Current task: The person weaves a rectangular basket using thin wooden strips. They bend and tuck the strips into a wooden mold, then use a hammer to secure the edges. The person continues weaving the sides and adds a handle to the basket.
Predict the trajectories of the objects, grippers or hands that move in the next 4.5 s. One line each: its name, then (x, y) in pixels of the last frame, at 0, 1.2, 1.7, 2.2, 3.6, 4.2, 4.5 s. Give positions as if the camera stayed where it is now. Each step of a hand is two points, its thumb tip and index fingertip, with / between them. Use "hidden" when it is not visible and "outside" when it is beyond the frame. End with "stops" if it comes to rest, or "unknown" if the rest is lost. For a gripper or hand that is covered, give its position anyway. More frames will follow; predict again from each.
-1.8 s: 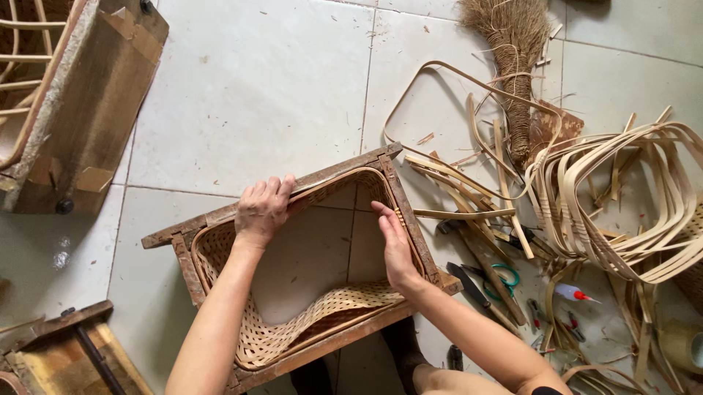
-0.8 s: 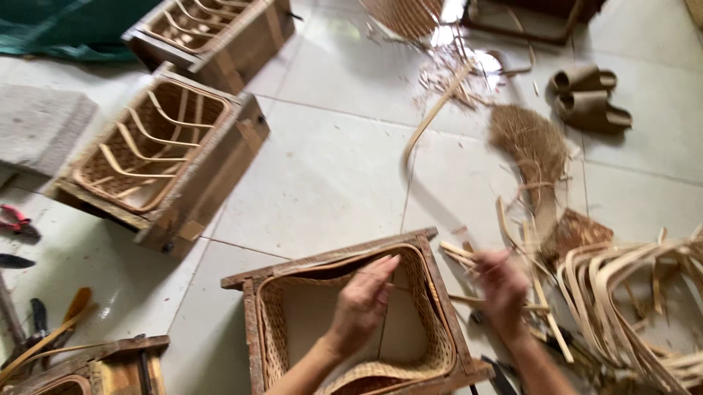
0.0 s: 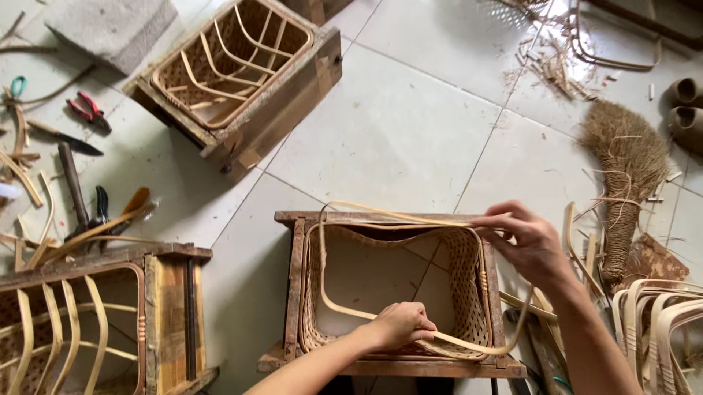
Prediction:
thin bent bamboo strip: (395, 215) (420, 289) (441, 305) (460, 302) (445, 288) (441, 278) (453, 274)
left hand: (431, 337)/(434, 331) (431, 361)/(434, 344) (492, 374)/(492, 338) (502, 362)/(511, 342) (408, 298)/(407, 301) (410, 277)/(408, 284) (431, 277)/(439, 270)
right hand: (477, 235)/(472, 228) (463, 309)/(455, 287) (500, 323)/(472, 300) (523, 326)/(494, 301) (499, 336)/(494, 311) (471, 340)/(457, 317) (475, 315)/(475, 292)

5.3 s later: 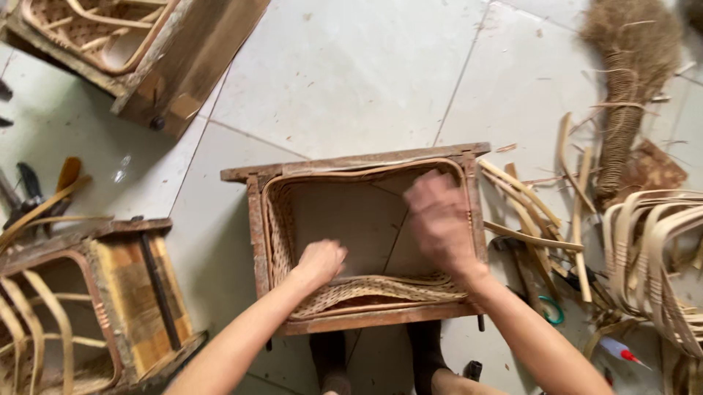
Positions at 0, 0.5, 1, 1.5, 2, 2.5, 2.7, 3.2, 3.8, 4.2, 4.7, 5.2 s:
thin bent bamboo strip: (368, 278) (341, 286) (340, 277) (349, 289) (343, 295) (328, 300) (333, 304) (345, 295) (343, 284) (354, 285) (323, 197) (507, 156)
woven bamboo basket body: (365, 239) (365, 239) (365, 239) (365, 239) (365, 259) (356, 263) (348, 267) (332, 260) (332, 260) (332, 260) (332, 260) (350, 239)
left hand: (336, 264)/(336, 258) (306, 285)/(303, 276) (307, 282)/(306, 276) (308, 267)/(320, 261) (278, 330)/(276, 329) (269, 278)/(278, 267) (294, 285)/(301, 274) (338, 300)/(339, 298) (346, 288)/(341, 287) (350, 292)/(338, 290) (364, 334)/(344, 327) (352, 191)/(360, 177)
right hand: (421, 219)/(407, 191) (369, 286)/(366, 286) (374, 268)/(362, 259) (370, 286)/(362, 281) (368, 292)/(360, 287) (363, 308)/(353, 301) (360, 311)/(348, 304) (356, 302)/(352, 299) (355, 293)/(352, 284) (370, 293)/(382, 288) (441, 307)/(432, 271) (518, 196)/(521, 178)

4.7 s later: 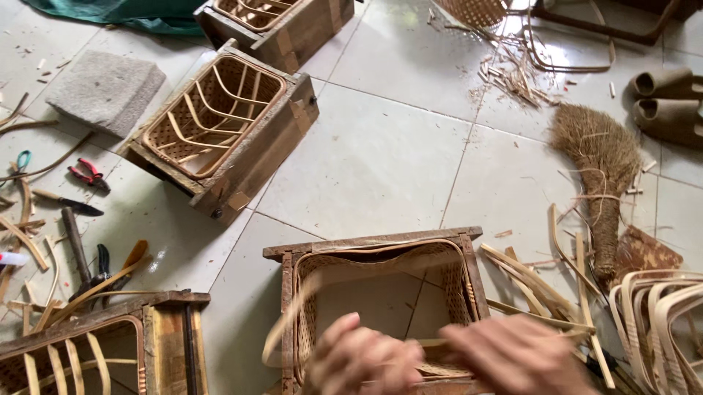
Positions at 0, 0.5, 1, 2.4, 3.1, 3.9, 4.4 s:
thin bent bamboo strip: (368, 267) (512, 244) (535, 174) stops
woven bamboo basket body: (379, 313) (383, 313) (386, 311) (387, 308) (391, 308) (393, 304) (399, 310)
left hand: (406, 366)/(391, 359) (383, 270)/(390, 258) (394, 262)/(392, 262) (396, 249)/(393, 250) (405, 255)/(387, 226) (402, 250)/(388, 225) (326, 353)/(320, 356)
right hand: (464, 349)/(453, 319) (526, 276)/(525, 260) (449, 266)/(455, 247) (456, 240)/(461, 236) (467, 247)/(460, 217) (360, 383)/(338, 365) (391, 362)/(375, 350)

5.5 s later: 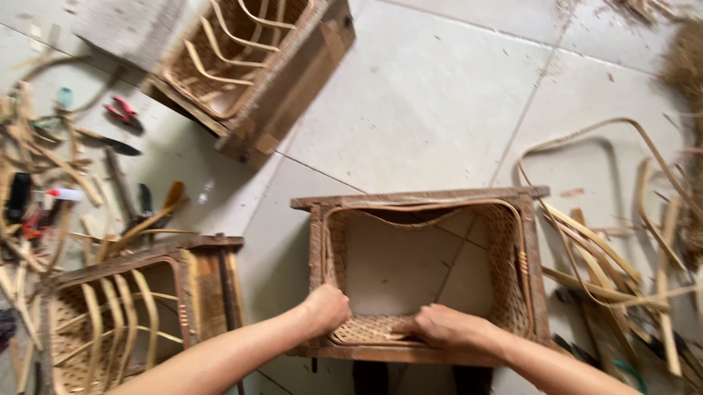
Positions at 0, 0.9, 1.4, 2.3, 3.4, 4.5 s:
thin bent bamboo strip: (621, 121) (621, 121) (621, 121) (621, 121) outside (427, 222)
left hand: (335, 317)/(330, 319) (423, 233)/(417, 186) (426, 215)/(416, 187) (417, 381)/(432, 338) (457, 300)/(484, 282) (464, 331)/(473, 324)
right hand: (423, 332)/(394, 327) (406, 251)/(402, 249) (400, 230)/(397, 223) (413, 334)/(400, 325) (585, 245)/(589, 249) (483, 224)/(490, 219)

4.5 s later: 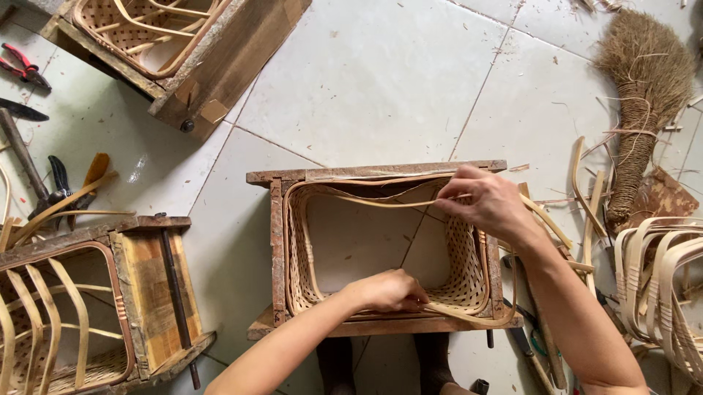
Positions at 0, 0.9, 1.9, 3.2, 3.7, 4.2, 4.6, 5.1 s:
thin bent bamboo strip: (384, 204) (409, 207) (409, 195) (399, 195) (372, 285) (355, 283) (360, 267) (371, 285)
left hand: (417, 308)/(426, 301) (423, 277)/(432, 259) (353, 213)/(356, 204) (357, 189)/(356, 212) (362, 236)/(362, 238) (325, 287)/(321, 279) (323, 277)/(321, 274) (349, 275)/(364, 277)
right hand: (438, 207)/(444, 202) (456, 221)/(452, 202) (476, 256)/(454, 217) (452, 261)/(438, 229) (394, 284)/(393, 286) (386, 281)/(381, 272) (384, 260)/(384, 254) (391, 295)/(384, 292)

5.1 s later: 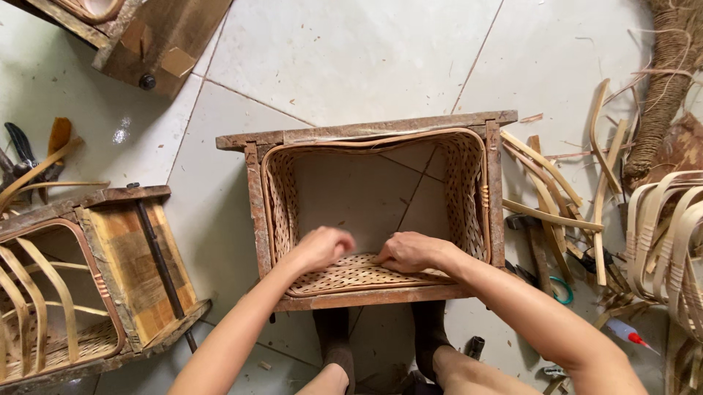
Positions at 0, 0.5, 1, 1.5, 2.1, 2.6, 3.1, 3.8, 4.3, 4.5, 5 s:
woven bamboo basket body: (373, 214) (376, 208) (370, 218) (375, 221) (356, 226) (375, 230) stops
rectangular bamboo rim hoop: hidden hidden hidden hidden hidden outside outside outside (466, 210) (446, 206) (400, 212)
left hand: (338, 247)/(354, 248) (291, 271)/(292, 261) (356, 296)/(355, 286) (358, 295)/(358, 284) (348, 315)/(361, 285) (350, 306)/(357, 284) (378, 307)/(388, 296) (435, 300)/(441, 253) (300, 222)/(284, 190) (278, 217)/(243, 191) (299, 282)/(298, 266)
right hand: (383, 267)/(375, 263) (379, 293)/(368, 278) (375, 298)/(374, 288) (379, 297)/(374, 287) (434, 296)/(423, 283) outside outside (581, 297)/(583, 294) (429, 304)/(387, 282) (401, 287)/(363, 268) (363, 291)/(328, 272)

